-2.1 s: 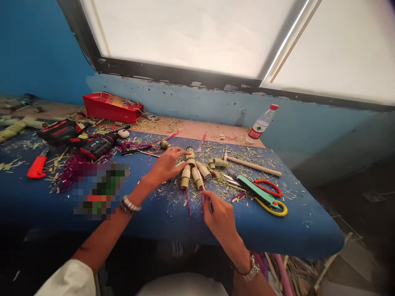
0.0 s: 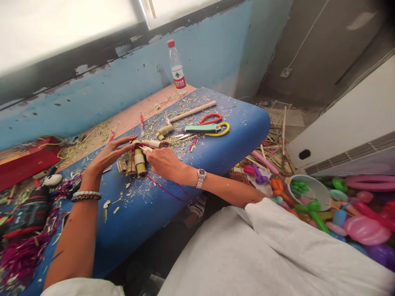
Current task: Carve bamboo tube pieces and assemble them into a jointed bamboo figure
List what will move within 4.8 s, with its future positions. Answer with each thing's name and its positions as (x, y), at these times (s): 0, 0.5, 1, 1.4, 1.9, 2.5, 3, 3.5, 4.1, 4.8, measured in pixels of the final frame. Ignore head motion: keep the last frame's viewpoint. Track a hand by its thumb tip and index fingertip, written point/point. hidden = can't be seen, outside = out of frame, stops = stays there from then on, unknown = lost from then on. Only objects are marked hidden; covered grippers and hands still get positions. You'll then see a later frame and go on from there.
thin bamboo stick: (143, 148) (144, 147) (163, 150) (139, 166) (147, 167) (153, 176) (154, 168) (150, 179) (156, 172) (157, 174)
green and black utility knife: (201, 128) (201, 128) (201, 128) (194, 129) (184, 148) (186, 132) (181, 166) (197, 124) (182, 174) (188, 161)
left hand: (137, 145)/(139, 138) (137, 145)/(140, 139) (138, 145)/(150, 147) (141, 165)/(149, 176) (148, 172)/(157, 187) (151, 180)/(157, 198) (153, 175)/(161, 191) (150, 181)/(156, 198) (156, 182)/(164, 196) (156, 183)/(168, 192)
right hand: (152, 159)/(149, 159) (150, 158)/(148, 160) (177, 162)/(170, 157) (191, 132)/(191, 127) (178, 152)/(173, 141) (181, 142)/(179, 132) (178, 171)/(172, 162) (191, 137)/(192, 128) (180, 178)/(174, 169) (187, 161)/(182, 153)

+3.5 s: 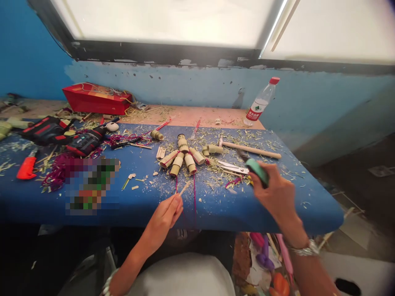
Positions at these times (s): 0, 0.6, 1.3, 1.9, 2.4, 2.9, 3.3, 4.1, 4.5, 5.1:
thin bamboo stick: (185, 189) (192, 187) (192, 190) (198, 192) (196, 200) (192, 194) (196, 190) (191, 194) (179, 195) (192, 192)
green and black utility knife: (256, 169) (209, 204) (223, 196) (216, 204) (215, 211) (224, 206) (213, 206) (209, 208) (246, 175) (211, 203)
left hand: (185, 193)/(178, 209) (188, 197)/(184, 214) (188, 198)/(190, 213) (192, 201)/(192, 217) (188, 212)/(187, 231) (187, 202)/(191, 211) (189, 203)/(192, 214) (185, 206)/(188, 211) (175, 206)/(180, 215) (185, 201)/(183, 222)
right hand: (244, 179)/(250, 171) (209, 210)/(208, 196) (226, 200)/(227, 188) (214, 210)/(214, 196) (217, 217)/(216, 201) (221, 210)/(222, 199) (211, 215)/(212, 200) (209, 215)/(208, 200) (241, 182)/(244, 177) (210, 209)/(209, 194)

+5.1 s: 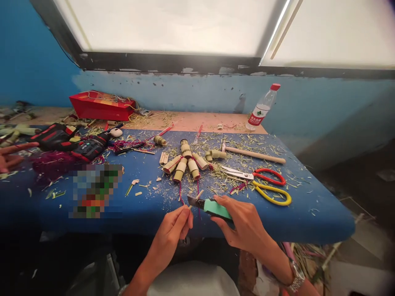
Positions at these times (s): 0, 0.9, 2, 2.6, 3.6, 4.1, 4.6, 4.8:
thin bamboo stick: (196, 198) (190, 197) (195, 200) (189, 200) (195, 199) (182, 210) (194, 207) (196, 206)
green and black utility knife: (215, 210) (228, 203) (213, 215) (221, 207) (215, 212) (252, 185) (214, 215) (217, 211)
left hand: (190, 208)/(188, 230) (184, 202)/(187, 218) (190, 208)/(188, 226) (187, 206)/(185, 226) (190, 212)/(187, 229) (181, 218)/(174, 238) (188, 216)/(184, 241) (192, 212)/(185, 234)
right hand: (215, 216)/(213, 200) (228, 206)/(228, 194) (209, 223)/(209, 207) (223, 212)/(223, 199) (215, 220)/(212, 203) (243, 190)/(248, 182) (214, 223)/(212, 206) (216, 217)/(214, 202)

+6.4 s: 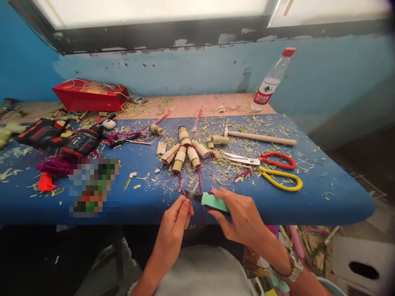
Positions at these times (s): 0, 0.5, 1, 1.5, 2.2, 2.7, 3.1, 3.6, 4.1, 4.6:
thin bamboo stick: (193, 191) (191, 199) (195, 198) (191, 199) (191, 193) (194, 195) (188, 193) (195, 194) (193, 190) (189, 187)
green and black utility knife: (213, 202) (232, 195) (217, 206) (214, 208) (216, 210) (214, 208) (248, 172) (216, 210) (215, 199) (212, 206)
left hand: (189, 202)/(190, 216) (184, 206)/(185, 221) (190, 212)/(194, 225) (187, 213)/(184, 235) (186, 207)/(185, 224) (188, 211)/(187, 229) (185, 208)/(182, 226) (189, 209)/(184, 230) (189, 212)/(182, 227) (181, 204)/(178, 226)
right hand: (212, 210)/(211, 194) (230, 199)/(232, 185) (215, 212)/(215, 197) (212, 217)/(210, 201) (218, 215)/(216, 201) (212, 216)/(210, 201) (241, 177)/(247, 167) (214, 215)/(212, 200) (221, 198)/(219, 186) (213, 214)/(210, 199)

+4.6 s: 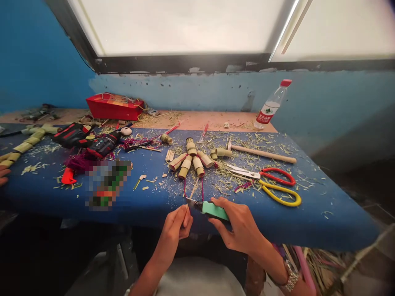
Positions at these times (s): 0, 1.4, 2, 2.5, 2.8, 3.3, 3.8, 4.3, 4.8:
thin bamboo stick: (193, 191) (197, 198) (192, 200) (195, 202) (194, 199) (184, 197) (187, 193) (195, 168) (192, 168)
green and black utility knife: (214, 210) (215, 215) (213, 217) (213, 221) (211, 216) (257, 165) (263, 173) (276, 180) (276, 180)
left hand: (186, 205)/(181, 226) (190, 211)/(185, 234) (185, 211)/(177, 241) (186, 221)/(173, 244) (186, 219)/(172, 239) (180, 211)/(174, 234) (191, 195)/(199, 208) (202, 179)/(213, 181) (196, 171)/(194, 173)
right hand: (213, 217)/(212, 203) (211, 225)/(208, 210) (212, 226)/(209, 210) (214, 228)/(210, 212) (209, 226)/(207, 210) (252, 169)/(261, 165) (253, 175)/(253, 176) (202, 188)/(198, 190) (200, 189)/(197, 187)

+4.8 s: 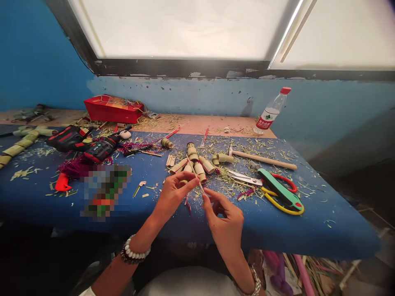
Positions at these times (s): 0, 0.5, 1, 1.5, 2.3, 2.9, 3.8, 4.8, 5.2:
thin bamboo stick: (196, 175) (204, 188) (199, 174) (203, 162) (202, 160) (205, 162) (199, 158) hidden hidden
left hand: (200, 179)/(198, 180) (190, 167)/(192, 166) (195, 158)/(198, 152) (196, 151)/(197, 146) (199, 150)/(198, 145) (199, 150)/(198, 145) (198, 151)/(197, 147) (197, 145)/(193, 144) (196, 138)/(194, 138)
right hand: (205, 198)/(201, 195) (209, 198)/(208, 208) (204, 184)/(204, 189) (205, 171)/(205, 175) (206, 168)/(205, 172) (209, 168)/(209, 168) (202, 167)/(202, 169) (198, 170)/(197, 167) (199, 167)/(200, 169)

